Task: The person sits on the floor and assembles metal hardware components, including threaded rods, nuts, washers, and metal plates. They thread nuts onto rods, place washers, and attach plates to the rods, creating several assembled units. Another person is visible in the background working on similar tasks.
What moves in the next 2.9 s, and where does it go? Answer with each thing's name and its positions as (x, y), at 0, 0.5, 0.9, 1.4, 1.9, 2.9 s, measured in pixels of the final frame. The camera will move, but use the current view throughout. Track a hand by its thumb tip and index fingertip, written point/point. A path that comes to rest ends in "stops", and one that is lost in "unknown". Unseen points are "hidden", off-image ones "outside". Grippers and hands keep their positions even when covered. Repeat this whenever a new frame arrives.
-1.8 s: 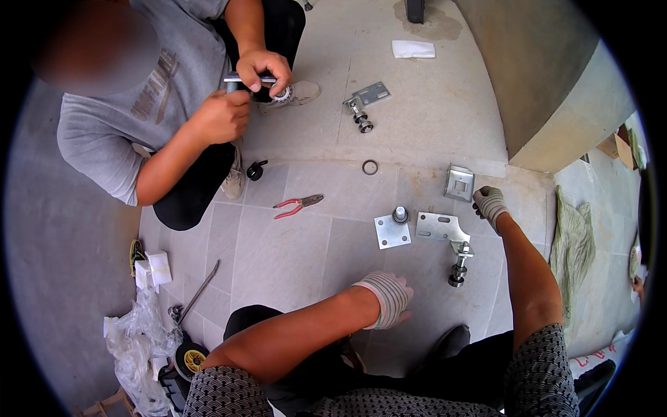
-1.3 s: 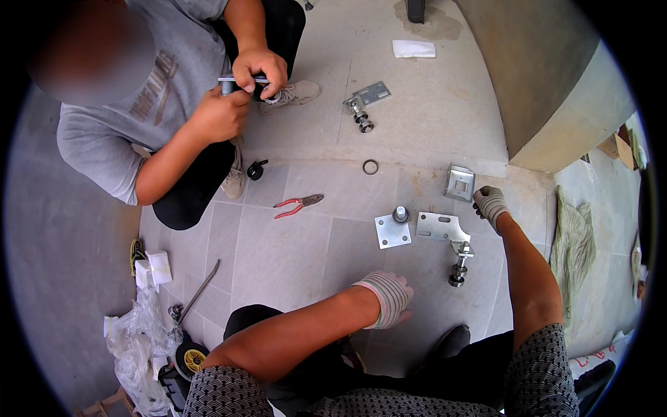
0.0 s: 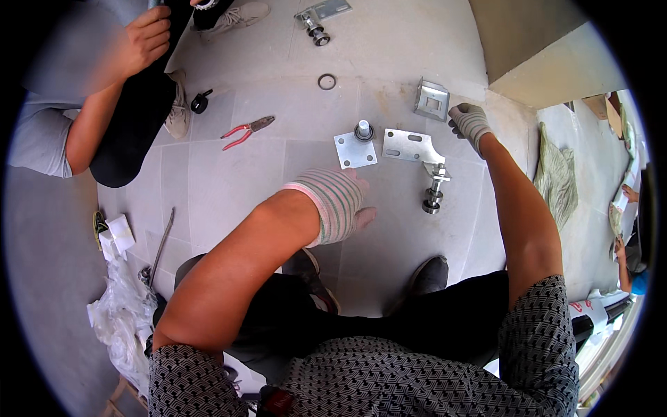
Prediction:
left hand: (366, 212)/(345, 200) (337, 160)/(320, 147) (334, 174)/(318, 162) (332, 177)/(315, 166) (341, 185)/(320, 179) (330, 186)/(320, 167)
right hand: (451, 108)/(448, 114) (448, 107)/(446, 114) (446, 108)/(444, 114) (445, 109)/(443, 115) (446, 111)/(444, 118) (438, 110)/(439, 115)

